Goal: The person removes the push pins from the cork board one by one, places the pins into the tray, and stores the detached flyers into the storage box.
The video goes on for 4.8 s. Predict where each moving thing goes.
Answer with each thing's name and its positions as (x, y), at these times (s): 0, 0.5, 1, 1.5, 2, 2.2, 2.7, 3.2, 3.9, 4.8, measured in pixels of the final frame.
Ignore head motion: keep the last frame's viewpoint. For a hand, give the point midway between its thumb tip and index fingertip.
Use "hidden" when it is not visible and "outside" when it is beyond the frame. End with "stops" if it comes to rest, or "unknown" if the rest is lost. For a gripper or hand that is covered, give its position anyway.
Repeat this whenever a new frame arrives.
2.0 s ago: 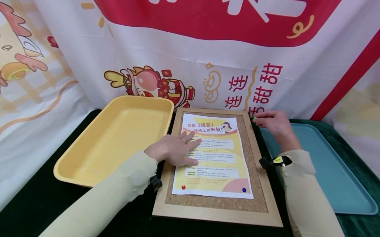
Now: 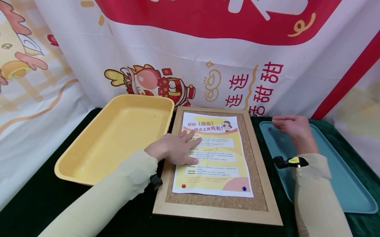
right hand: (271, 118) (275, 124) (277, 127) (278, 128) (278, 129) (277, 129) (276, 130) (276, 130) (276, 129) (266, 115)

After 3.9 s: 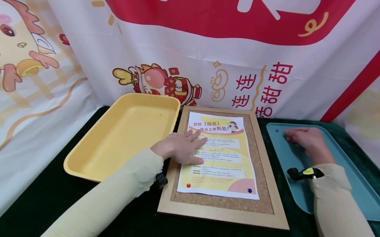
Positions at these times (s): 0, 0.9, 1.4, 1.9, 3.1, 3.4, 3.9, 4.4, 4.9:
right hand: (283, 131) (274, 116) (261, 112) (246, 114) (216, 135) (213, 138) (209, 142) (205, 148) (197, 158)

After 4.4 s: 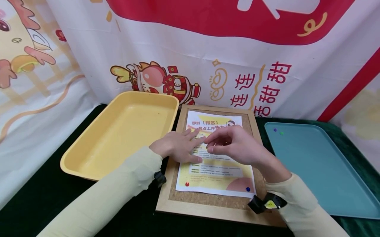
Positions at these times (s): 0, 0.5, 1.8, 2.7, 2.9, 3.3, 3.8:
right hand: (204, 147) (196, 156) (186, 179) (185, 184) stops

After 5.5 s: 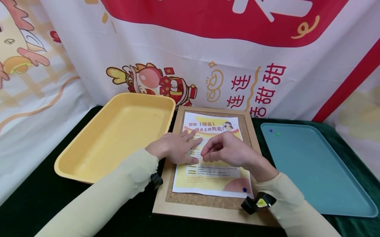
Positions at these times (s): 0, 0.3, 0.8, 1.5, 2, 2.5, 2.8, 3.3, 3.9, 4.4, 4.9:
red push pin: (204, 156) (205, 156) (209, 151) (227, 138) (234, 136) (242, 131) (248, 129) (255, 126) (262, 126) (270, 124) (274, 125)
right hand: (201, 157) (201, 156) (205, 150) (222, 137) (230, 134) (237, 130) (243, 126) (250, 123) (257, 121) (266, 119) (270, 120)

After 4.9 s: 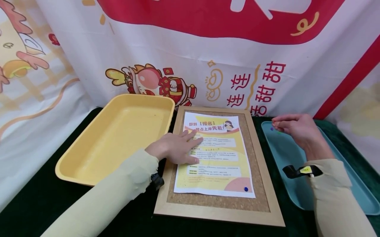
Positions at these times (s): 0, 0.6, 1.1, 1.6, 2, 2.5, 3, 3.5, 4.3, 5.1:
right hand: (270, 119) (277, 119) (279, 124) (279, 130) (278, 133) (276, 134) (276, 134) (275, 134) (275, 133) (262, 136)

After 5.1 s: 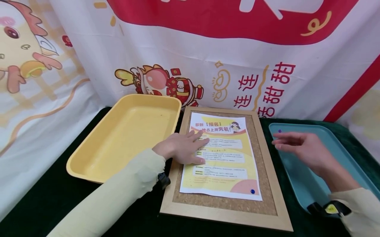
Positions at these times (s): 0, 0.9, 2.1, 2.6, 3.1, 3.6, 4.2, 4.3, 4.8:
right hand: (270, 138) (260, 156) (250, 185) (249, 189) stops

